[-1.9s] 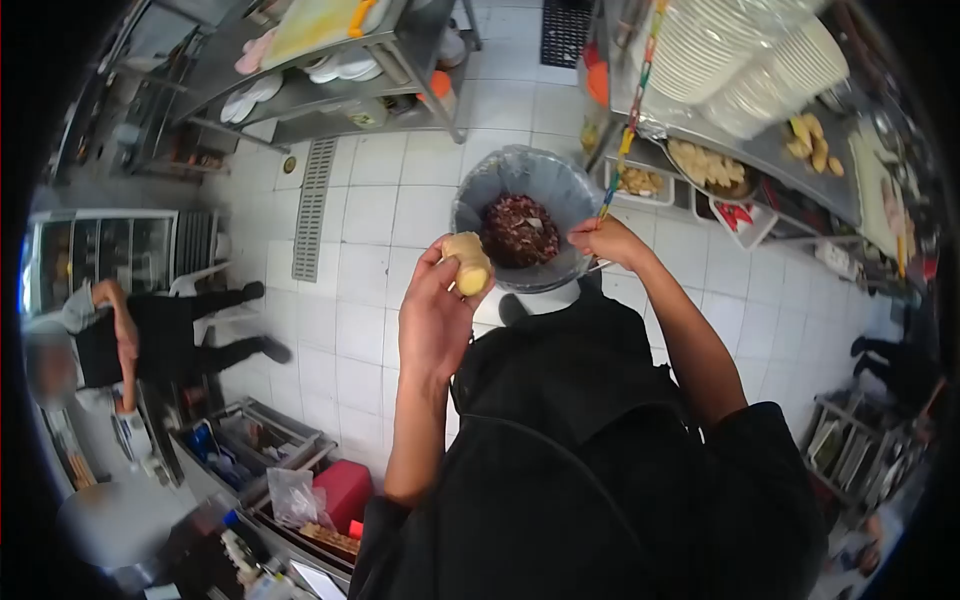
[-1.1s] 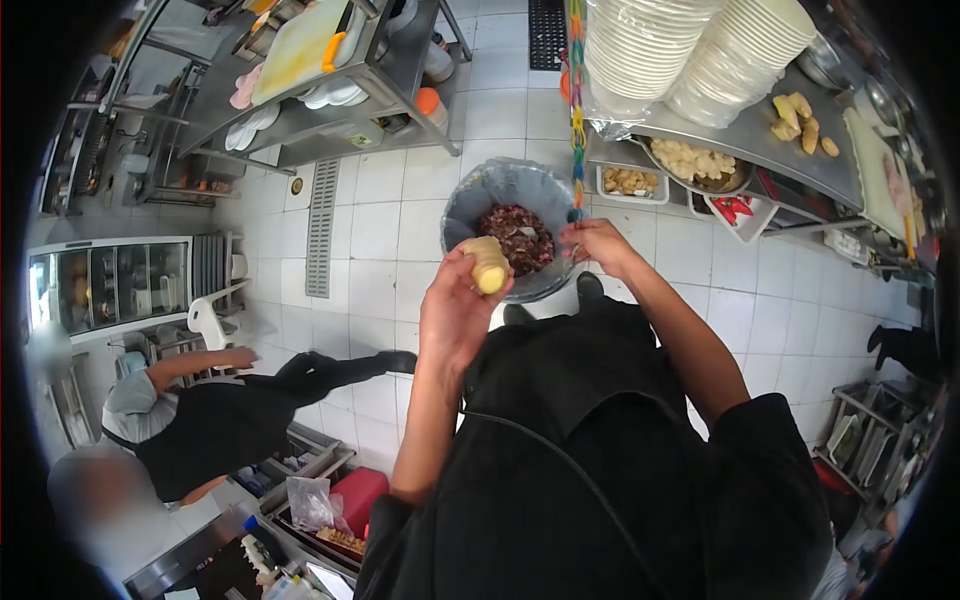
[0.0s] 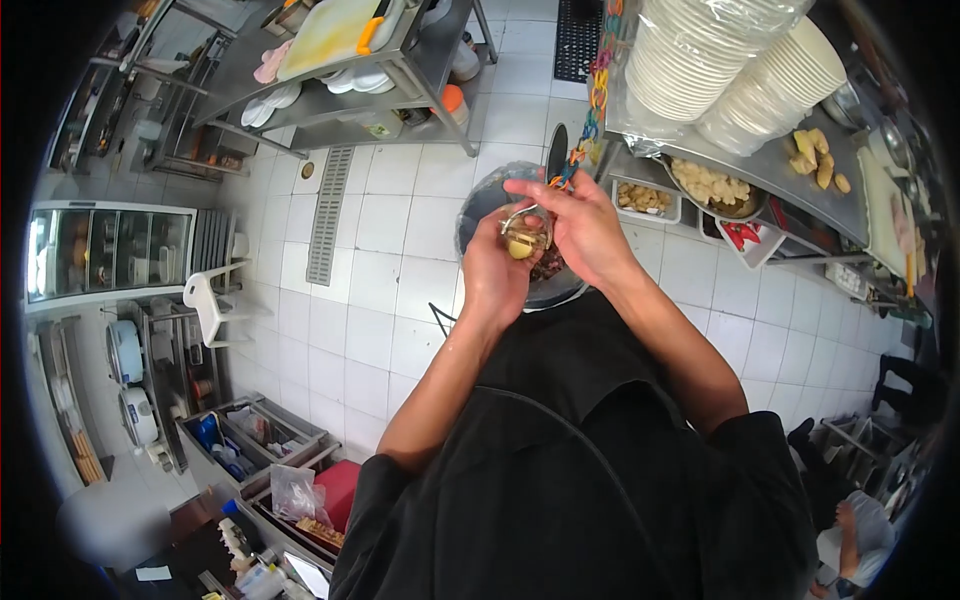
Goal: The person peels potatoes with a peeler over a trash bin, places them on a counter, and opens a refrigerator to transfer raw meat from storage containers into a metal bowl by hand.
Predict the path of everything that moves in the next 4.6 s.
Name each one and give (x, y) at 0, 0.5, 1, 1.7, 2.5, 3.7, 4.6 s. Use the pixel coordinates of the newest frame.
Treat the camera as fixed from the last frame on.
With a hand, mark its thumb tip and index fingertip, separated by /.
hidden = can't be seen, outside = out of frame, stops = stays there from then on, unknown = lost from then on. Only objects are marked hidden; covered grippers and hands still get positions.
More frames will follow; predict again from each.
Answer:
stubby yellow potato piece: (522, 240) (503, 252) (501, 252) (467, 271) (490, 259) (486, 247) (481, 263)
black-handled peeler on a colorful chain: (546, 192) (520, 199) (511, 201) (507, 179) (497, 186) (504, 199) (507, 156)
left hand: (498, 212)/(522, 204) (478, 230)/(501, 220) (467, 234)/(493, 221) (440, 254)/(468, 251) (467, 248)/(476, 238) (458, 232)/(475, 220) (456, 248)/(476, 240)
right hand: (539, 188)/(538, 174) (511, 192)/(511, 173) (501, 195)/(495, 168) (503, 194)/(504, 175) (488, 169)/(480, 149) (497, 182)/(493, 164) (499, 165)/(502, 150)

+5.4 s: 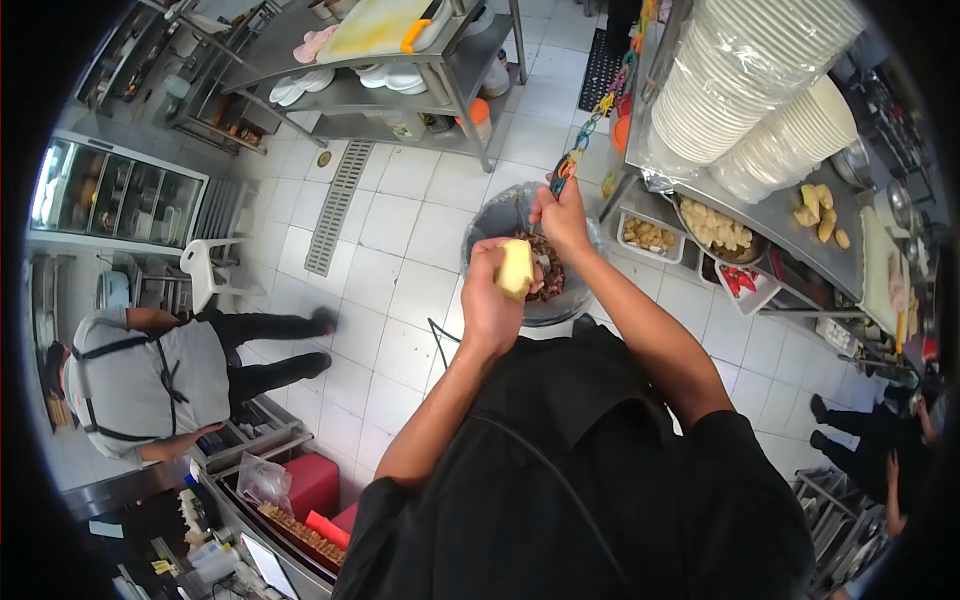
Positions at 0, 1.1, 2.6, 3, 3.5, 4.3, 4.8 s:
stubby yellow potato piece: (516, 267) (509, 255) (499, 265) (494, 269) (460, 281) (496, 254) (504, 264)
black-handled peeler on a colorful chain: (555, 190) (541, 211) (523, 218) (511, 225) (522, 187) (529, 216) (533, 224)
left hand: (496, 249)/(514, 243) (483, 236)/(509, 229) (481, 249)/(493, 235) (468, 249)/(482, 239) (436, 258)/(465, 264) (470, 235)/(495, 233) (483, 239)/(501, 240)
right hand: (541, 186)/(545, 178) (535, 198)/(535, 179) (517, 198)/(515, 189) (503, 202)/(504, 201) (509, 187)/(514, 184) (530, 187)/(521, 184) (532, 195)/(524, 198)

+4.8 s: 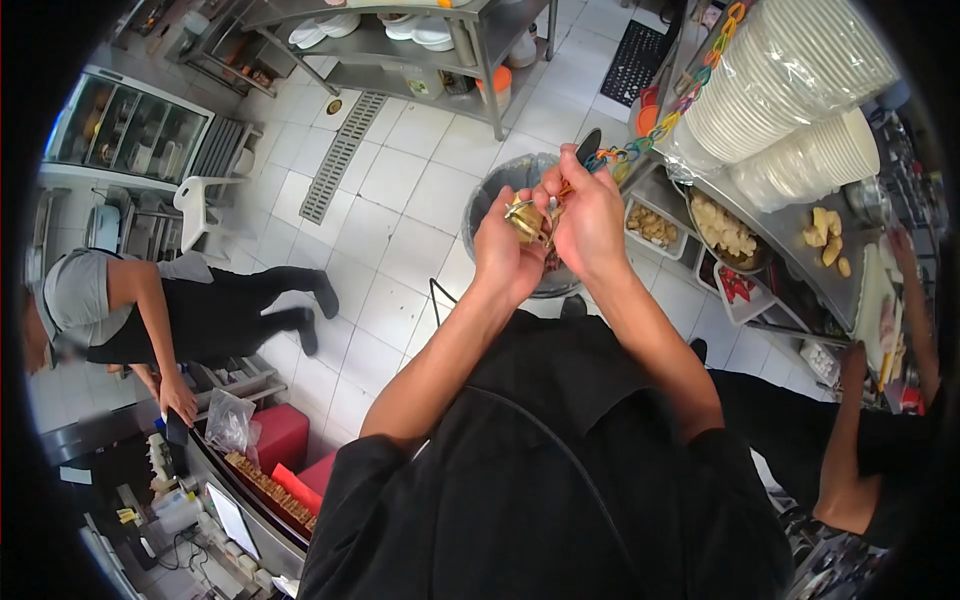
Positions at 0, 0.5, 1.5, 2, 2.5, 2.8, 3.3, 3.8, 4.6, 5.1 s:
stubby yellow potato piece: (525, 219) (527, 218) (504, 218) (515, 216) (516, 218) (518, 231) (498, 224) (521, 215) (510, 236) (511, 221)
black-handled peeler on a colorful chain: (566, 181) (569, 178) (559, 123) (550, 170) (548, 172) (544, 153) (565, 125) (562, 172) (556, 146) (548, 158)
left hand: (507, 191)/(527, 194) (506, 190)/(525, 188) (483, 192)/(517, 195) (492, 194)/(516, 192) (495, 190)/(516, 193) (497, 204)/(513, 213) (476, 199)/(508, 209) (500, 190)/(525, 193) (490, 213)/(513, 221) (490, 199)/(514, 204)
right hand: (570, 151)/(560, 153) (566, 148)/(560, 158) (547, 111)/(550, 108) (550, 144)/(541, 139) (545, 147)/(542, 148) (539, 131)/(541, 129) (551, 115)/(557, 109) (564, 145)/(555, 143) (544, 141)/(554, 137) (544, 140)/(540, 133)

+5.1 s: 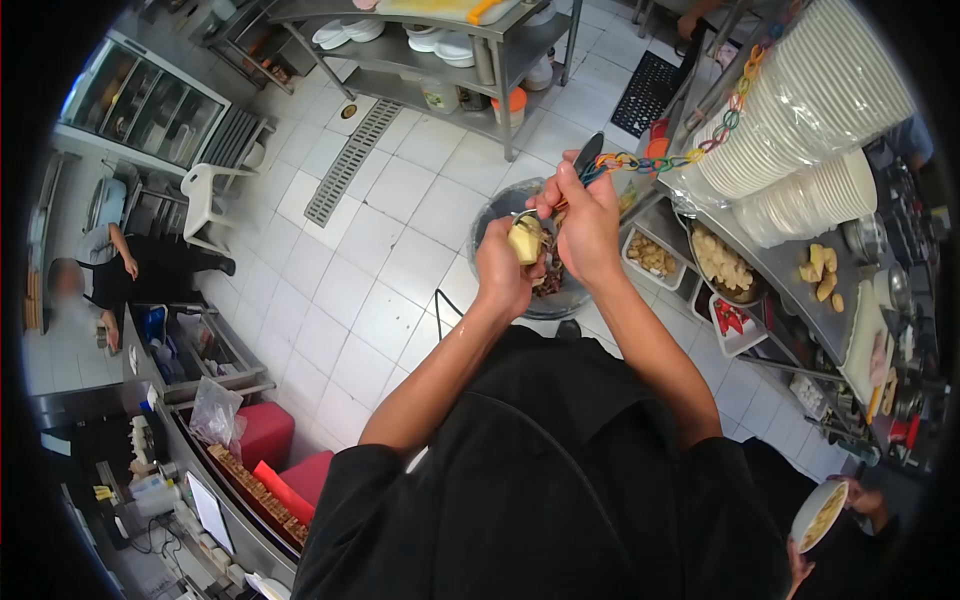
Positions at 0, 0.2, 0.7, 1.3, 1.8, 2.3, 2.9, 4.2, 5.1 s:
stubby yellow potato piece: (525, 240) (530, 242) (531, 249) (535, 231) (538, 236) (544, 243) (539, 231) (528, 235) (535, 258)
black-handled peeler on a colorful chain: (567, 183) (573, 188) (580, 176) (586, 188) (585, 192) (571, 176) (599, 182) (590, 172) (570, 175)
left hand: (507, 217)/(529, 224) (513, 219)/(536, 225) (516, 224)/(539, 234) (518, 209)/(545, 209) (522, 215)/(541, 210) (534, 214)/(546, 224) (526, 200)/(550, 205) (518, 203)/(544, 213) (529, 229)/(541, 233)
right hand: (565, 165)/(562, 159) (568, 170)/(567, 164) (568, 169)/(576, 163) (590, 170)/(584, 168) (587, 174)/(582, 171) (564, 162)/(566, 164) (607, 159)/(600, 159) (591, 152)/(586, 150) (565, 160)/(566, 165)

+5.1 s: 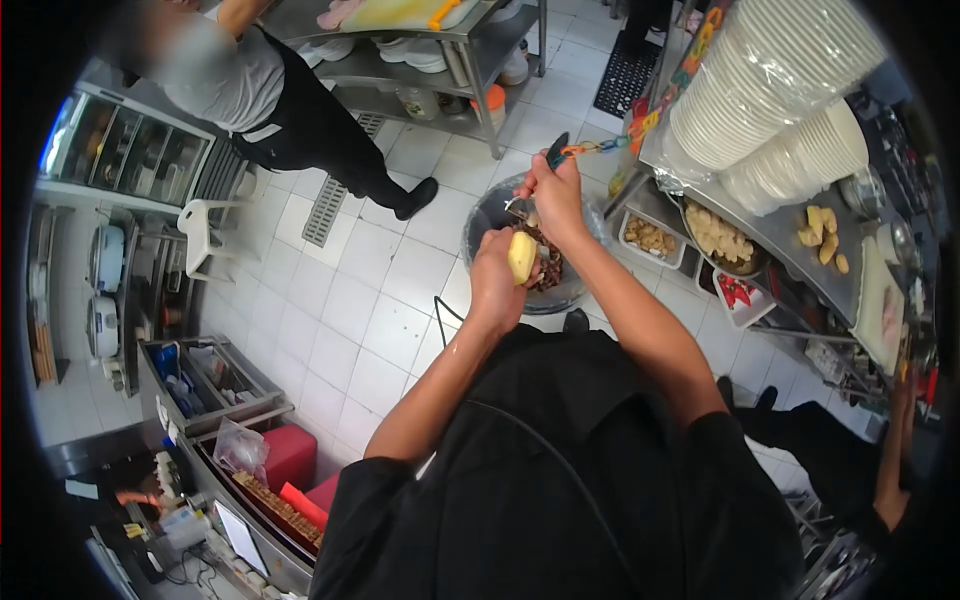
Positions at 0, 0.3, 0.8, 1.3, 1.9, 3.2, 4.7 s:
stubby yellow potato piece: (521, 256) (513, 256) (499, 255) (496, 246) (778, 290) (786, 206) (786, 206)
black-handled peeler on a colorful chain: (543, 169) (554, 157) (554, 147) (586, 191) (639, 243) hidden (565, 186)
elongated yellow potato piece: (814, 220) (814, 220) (814, 220) (814, 220) (814, 220) (819, 220) (524, 226)
left hand: (506, 231)/(519, 232) (500, 226)/(518, 236) (496, 224)/(506, 218) (500, 220)/(505, 215) (773, 298)/(790, 279) (815, 226)/(819, 224) (509, 205)/(531, 207)
right hand: (535, 155)/(537, 160) (540, 151)/(542, 150) (547, 140)/(545, 140) (574, 187)/(575, 182) (633, 259)/(641, 236) (752, 268)/(743, 257) (577, 161)/(567, 149)

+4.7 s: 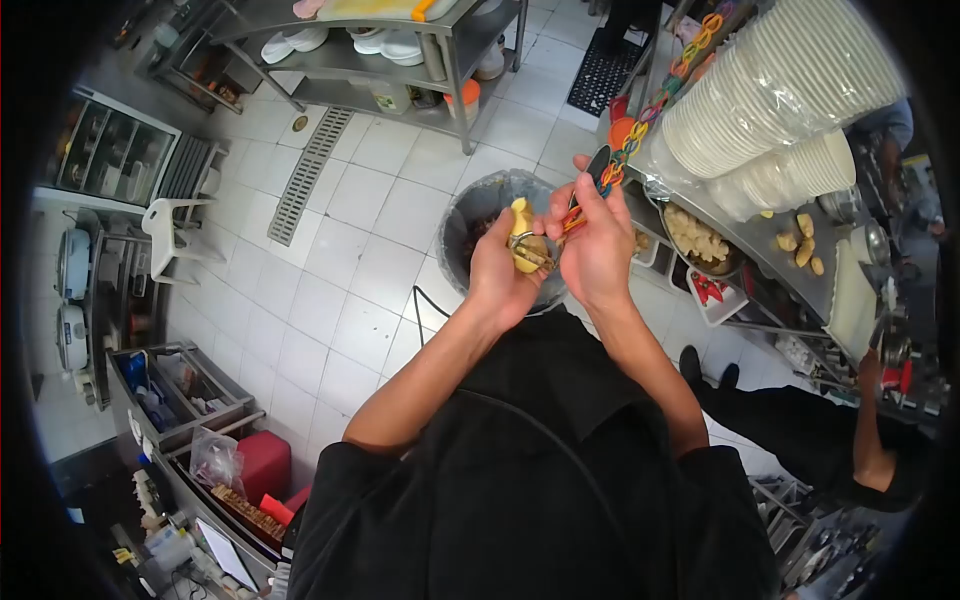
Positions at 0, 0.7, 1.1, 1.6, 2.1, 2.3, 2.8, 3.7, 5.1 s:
black-handled peeler on a colorful chain: (574, 199) (585, 194) (551, 180) (579, 177) (584, 180) (576, 179) (555, 158) (611, 143) (619, 205)
elongated yellow potato piece: (523, 237) (548, 248) (539, 268) (532, 258) (549, 266) (530, 255) (515, 250) (529, 212) (553, 232)
left hand: (507, 213)/(531, 216) (530, 228)/(554, 226) (521, 250)/(544, 249) (521, 242)/(545, 242) (536, 248)/(555, 243) (518, 243)/(544, 235) (509, 237)/(522, 234) (502, 194)/(533, 198) (539, 222)/(566, 210)
right hand: (590, 176)/(577, 160) (585, 168)/(585, 176) (546, 168)/(551, 167) (585, 157)/(577, 146) (581, 153)/(583, 151) (572, 163)/(575, 160) (548, 151)/(548, 138) (611, 109)/(602, 105) (634, 173)/(612, 167)

